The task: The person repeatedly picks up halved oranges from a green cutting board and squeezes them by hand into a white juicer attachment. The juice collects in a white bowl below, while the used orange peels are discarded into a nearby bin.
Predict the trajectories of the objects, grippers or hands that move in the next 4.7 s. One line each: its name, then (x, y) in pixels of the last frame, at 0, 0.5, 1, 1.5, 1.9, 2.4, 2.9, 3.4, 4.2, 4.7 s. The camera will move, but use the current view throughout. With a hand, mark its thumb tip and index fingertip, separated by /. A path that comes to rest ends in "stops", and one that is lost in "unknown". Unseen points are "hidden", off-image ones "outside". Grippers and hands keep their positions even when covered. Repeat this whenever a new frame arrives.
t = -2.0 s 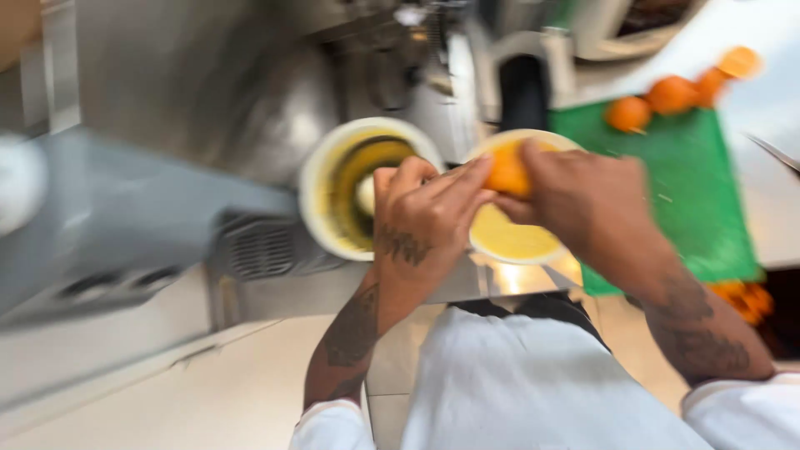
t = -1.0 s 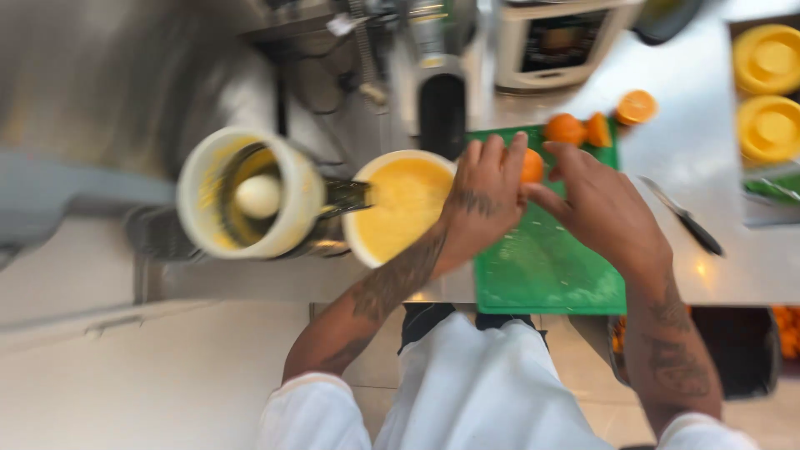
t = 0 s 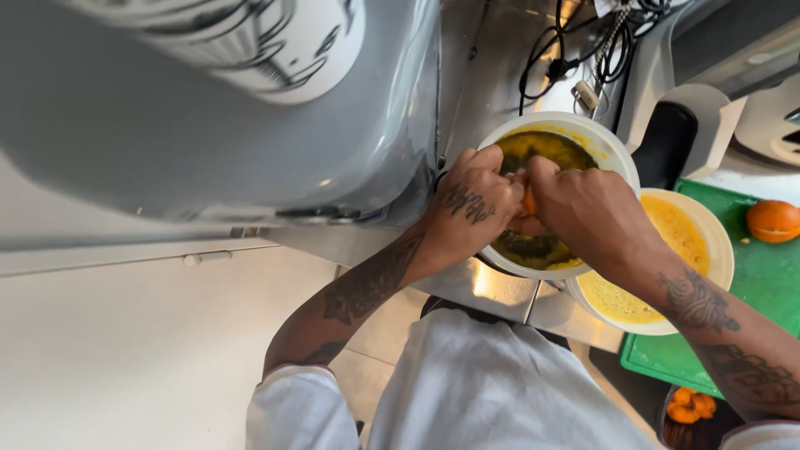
orange half: (529, 200) (532, 206) outside hidden hidden hidden hidden hidden hidden hidden
orange half: (775, 231) (775, 231) (775, 231) (762, 237) outside outside outside (540, 194) (533, 184) (585, 203)
orange half: (772, 216) (772, 216) (772, 216) (758, 224) outside (783, 268) (750, 267) stops
left hand: (536, 193)/(520, 190) (530, 192)/(514, 191) outside (747, 239)/(783, 215) outside outside (757, 407)/(760, 377) (535, 209)/(536, 182) (538, 170)/(518, 181) (595, 209)/(608, 195)
right hand: (555, 203)/(558, 186) (536, 198)/(562, 191) outside outside outside outside outside (523, 227)/(555, 173) (552, 186)/(555, 177) (581, 215)/(620, 196)

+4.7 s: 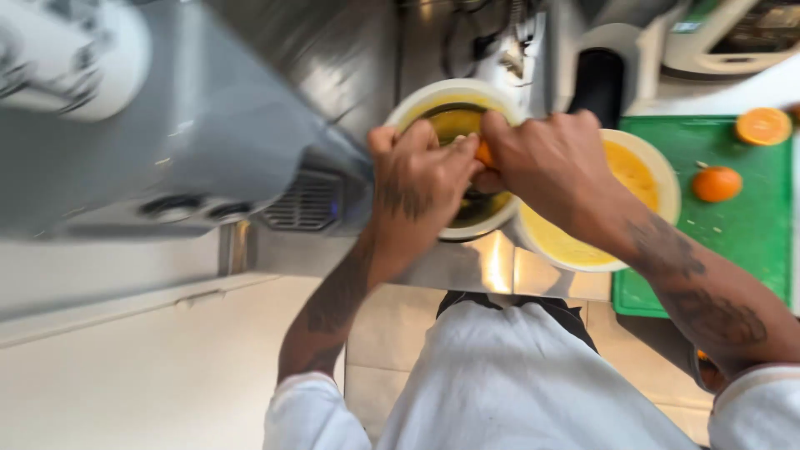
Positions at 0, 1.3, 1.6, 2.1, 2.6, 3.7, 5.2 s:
orange half: (716, 184) (681, 172) (452, 143) (466, 163) (467, 160) outside hidden
orange half: (762, 126) (762, 126) hidden hidden hidden (766, 119) (450, 155)
left hand: (482, 153)/(486, 137) (730, 173)/(770, 170) (442, 175)/(431, 139) (445, 159)/(440, 155) (449, 153)/(433, 160) (764, 140)/(767, 92) (432, 144)/(427, 157)
right hand: (485, 164)/(514, 137) (708, 186)/(737, 159) (445, 189)/(471, 122) (460, 185)/(477, 138) (451, 180)/(476, 140) outside (450, 180)/(470, 140)

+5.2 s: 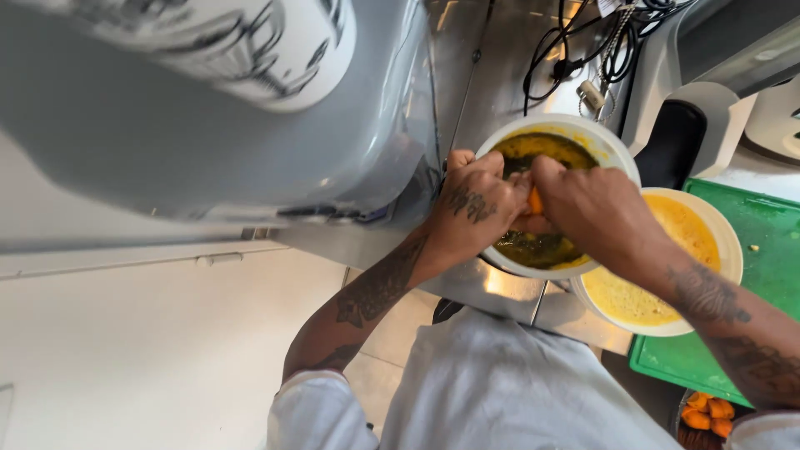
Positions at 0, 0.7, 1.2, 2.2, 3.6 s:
orange half: (535, 200) (630, 224) outside hidden hidden
orange half: outside outside outside (611, 179) (525, 216)
left hand: (526, 189)/(515, 199) (633, 243)/(641, 213) outside (653, 254)/(700, 219) (514, 196)/(507, 206)
right hand: (525, 224)/(561, 191) (623, 243)/(657, 227) outside (659, 278)/(710, 205) (530, 204)/(557, 192)

